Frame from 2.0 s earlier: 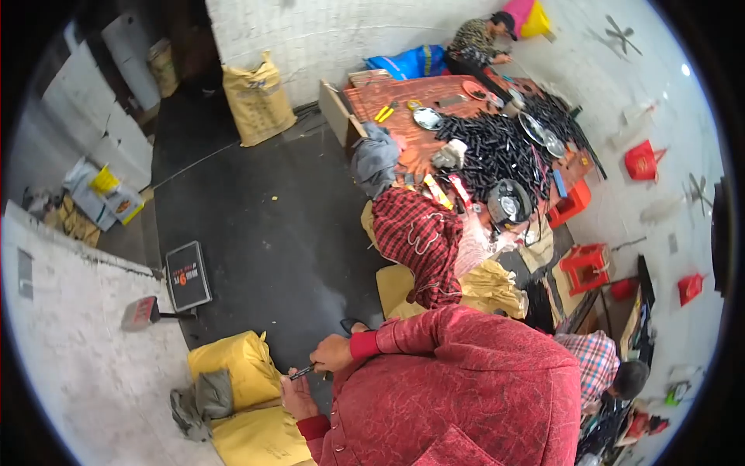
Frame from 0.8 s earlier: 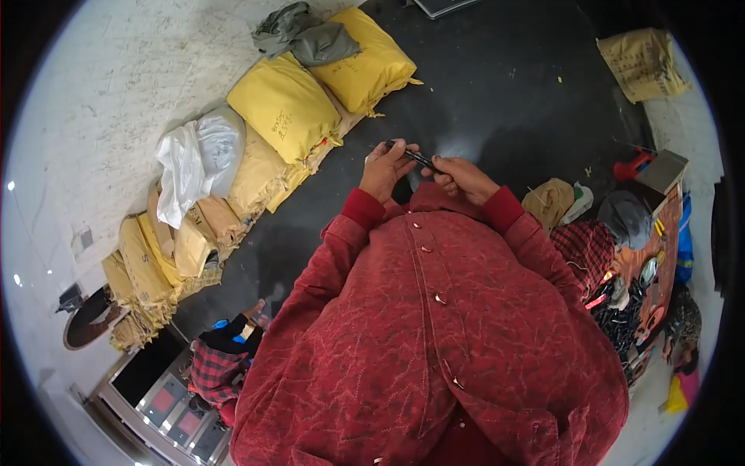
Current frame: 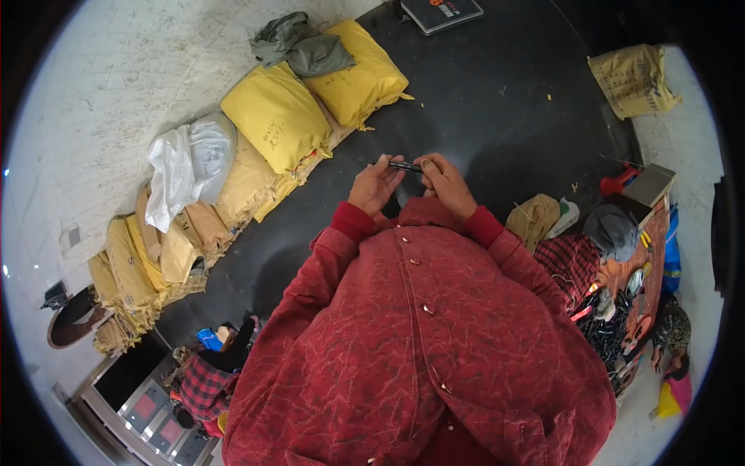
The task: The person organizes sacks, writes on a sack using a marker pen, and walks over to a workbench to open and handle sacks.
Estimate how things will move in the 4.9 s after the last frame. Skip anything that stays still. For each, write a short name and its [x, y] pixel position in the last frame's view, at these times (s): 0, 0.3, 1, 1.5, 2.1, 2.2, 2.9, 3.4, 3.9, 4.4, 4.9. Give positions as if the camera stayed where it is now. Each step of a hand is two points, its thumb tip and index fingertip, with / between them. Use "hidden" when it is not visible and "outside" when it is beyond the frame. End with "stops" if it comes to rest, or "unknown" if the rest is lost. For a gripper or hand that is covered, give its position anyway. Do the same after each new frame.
black marker pen: [404, 165] [407, 159] [373, 104] [353, 78] [317, 105] [302, 122] [255, 148] [259, 209] [316, 238] [331, 253] [330, 247]
left hand: [384, 157]/[389, 157] [384, 148]/[389, 149] [357, 94]/[361, 98] [337, 75]/[342, 79] [303, 112]/[309, 110] [289, 129]/[297, 126] [249, 146]/[259, 149] [259, 197]/[262, 201] [300, 209]/[303, 215] [310, 134]/[303, 116] [306, 148]/[304, 127]
right hand: [427, 163]/[417, 167] [429, 154]/[418, 160] [388, 100]/[387, 105] [362, 70]/[368, 86] [319, 93]/[330, 101] [303, 114]/[313, 122] [252, 140]/[258, 145] [259, 206]/[259, 217] [318, 243]/[312, 251] [333, 258]/[325, 263] [332, 252]/[324, 256]

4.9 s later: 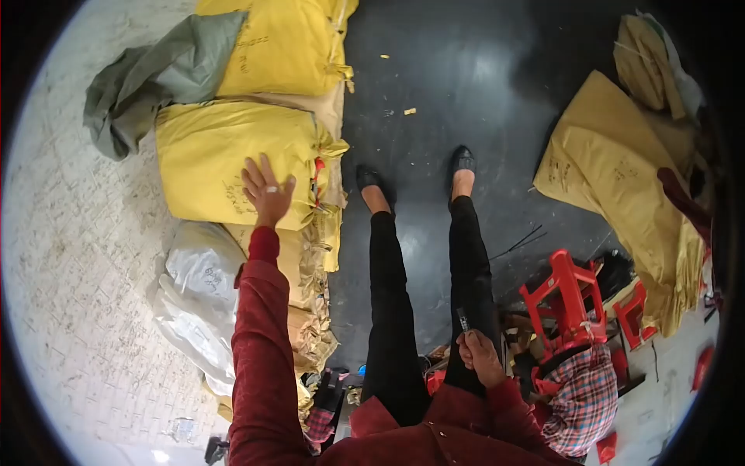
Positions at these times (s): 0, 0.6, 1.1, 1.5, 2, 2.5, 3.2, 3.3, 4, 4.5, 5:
black marker pen: [463, 323] [458, 321] [313, 297] [232, 291] [204, 271] [218, 244] [196, 252] [189, 251] [160, 204] [167, 195] [173, 198]
left hand: [296, 179]/[262, 155] [316, 219]/[280, 194] [296, 292]/[319, 281] [225, 291]/[232, 280] [208, 271]/[212, 262] [216, 256]/[218, 248] [198, 265]/[202, 262] [191, 259]/[193, 260] [197, 220]/[178, 218] [208, 203]/[186, 203] [211, 200]/[191, 202]
right hand: [472, 333]/[462, 345] [466, 332]/[458, 342] [321, 308]/[326, 319] [234, 299]/[247, 305] [190, 277]/[200, 270] [194, 232]/[200, 229] [197, 244]/[192, 234] [195, 252]/[186, 244] [157, 206]/[160, 201] [165, 198]/[168, 193] [172, 202]/[175, 198]

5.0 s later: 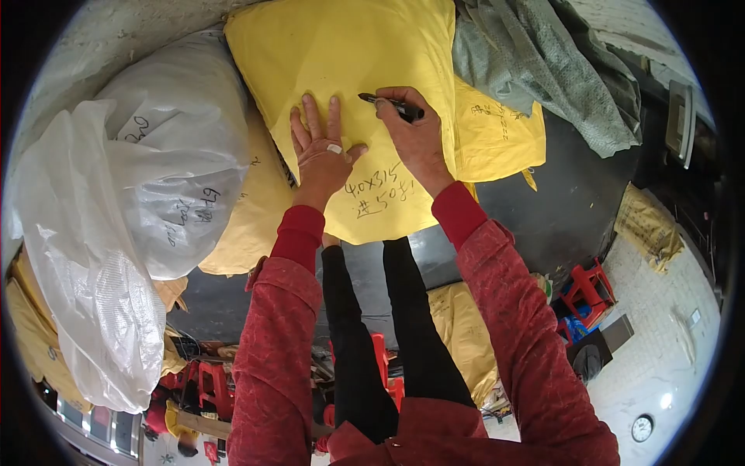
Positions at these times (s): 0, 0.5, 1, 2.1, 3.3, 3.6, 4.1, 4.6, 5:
black marker pen: [390, 105] [378, 101] [396, 102] [389, 107] [386, 109] [385, 114] [394, 110] [389, 108] [400, 116]
right hand: [381, 102]/[381, 99] [368, 101]/[369, 97] [385, 101]/[387, 97] [380, 104]/[382, 100] [377, 107]/[380, 104] [376, 111]/[377, 108] [384, 107]/[385, 105] [380, 105]/[382, 103] [392, 113]/[393, 111]

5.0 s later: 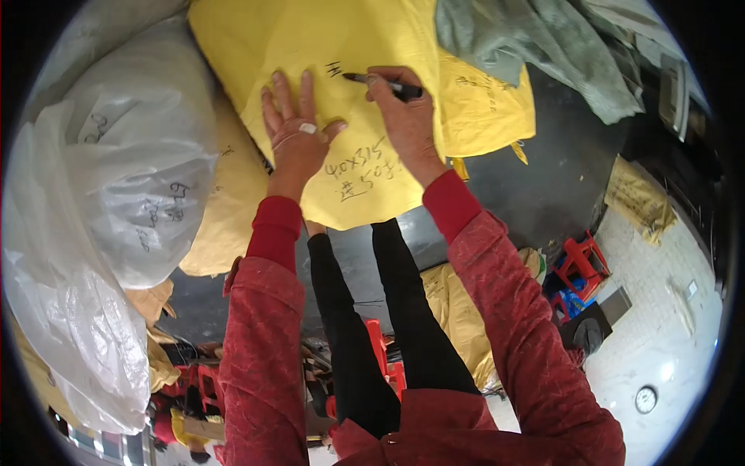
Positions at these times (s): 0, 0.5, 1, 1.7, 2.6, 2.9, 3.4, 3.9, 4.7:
black marker pen: [382, 84] [458, 166] [524, 321] [488, 435] [493, 426] [498, 425] [503, 430] [499, 430] [486, 424]
left hand: [341, 121]/[309, 75] [307, 258]/[302, 238] [331, 359]/[334, 345] [472, 448]/[485, 432] [494, 429]/[497, 422] [498, 429]/[500, 421] [499, 431]/[503, 423] [497, 432]/[500, 426] [481, 429]/[480, 423]
right hand: [372, 81]/[373, 78] [458, 167]/[454, 175] [527, 317]/[516, 331] [486, 448]/[477, 434] [480, 433]/[482, 426] [482, 438]/[483, 429] [487, 437]/[489, 430] [490, 432]/[490, 427] [476, 437]/[475, 438]

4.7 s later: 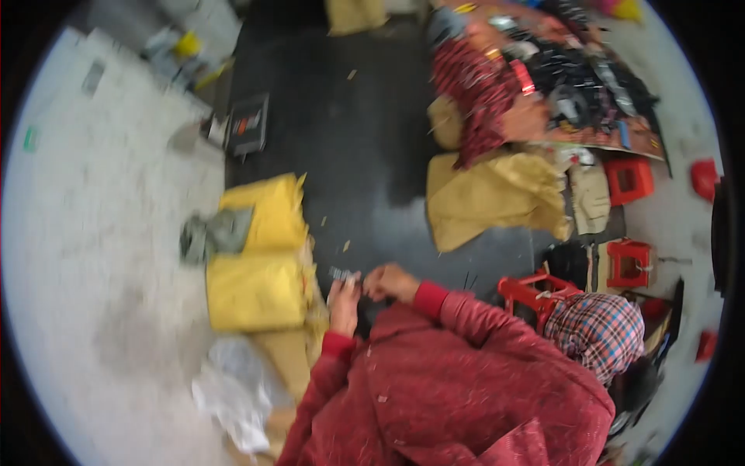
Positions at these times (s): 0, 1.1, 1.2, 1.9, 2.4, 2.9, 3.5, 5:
black marker pen: [345, 275] [426, 300] [433, 301] [562, 276] [595, 216] [551, 132] [523, 200] [629, 142]
open tan woven sack: [495, 198] [495, 198] [495, 198] [495, 198] [495, 198] [496, 191] [504, 194] [646, 134]
left hand: [350, 281]/[351, 278] [402, 277]/[403, 279] [408, 278]/[409, 280] [513, 259]/[515, 261] [547, 208]/[549, 212] [475, 131]/[477, 129] [464, 210]/[464, 209] [588, 151]/[589, 152]
right hand: [372, 285]/[368, 288] [407, 298]/[405, 300] [415, 297]/[412, 299] [551, 280]/[543, 280] [567, 246]/[562, 245] [596, 214]/[592, 215] [592, 205]/[589, 207] unknown

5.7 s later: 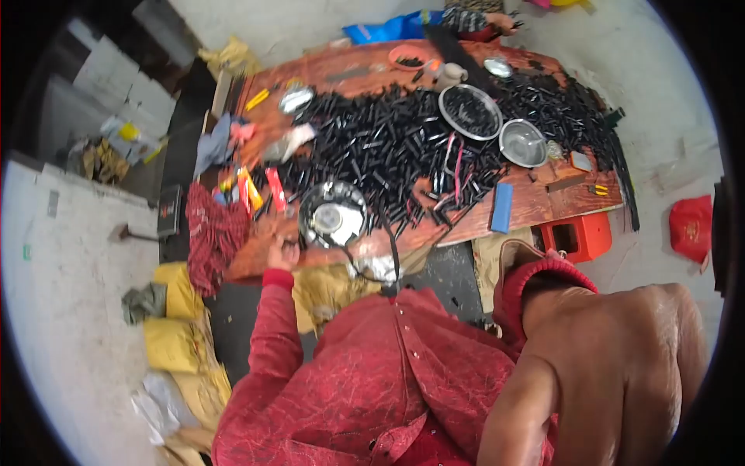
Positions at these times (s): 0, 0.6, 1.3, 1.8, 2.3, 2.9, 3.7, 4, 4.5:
black marker pen: [287, 243] [273, 225] hidden hidden [274, 235] stops
left hand: [279, 235]/[281, 235] [280, 230]/[279, 229] [285, 228]/[278, 233] [289, 225]/[288, 229] [229, 358]/[225, 359] [274, 372]/[272, 370] [274, 333]/[275, 331] [275, 325]/[275, 324] [287, 335]/[286, 334]

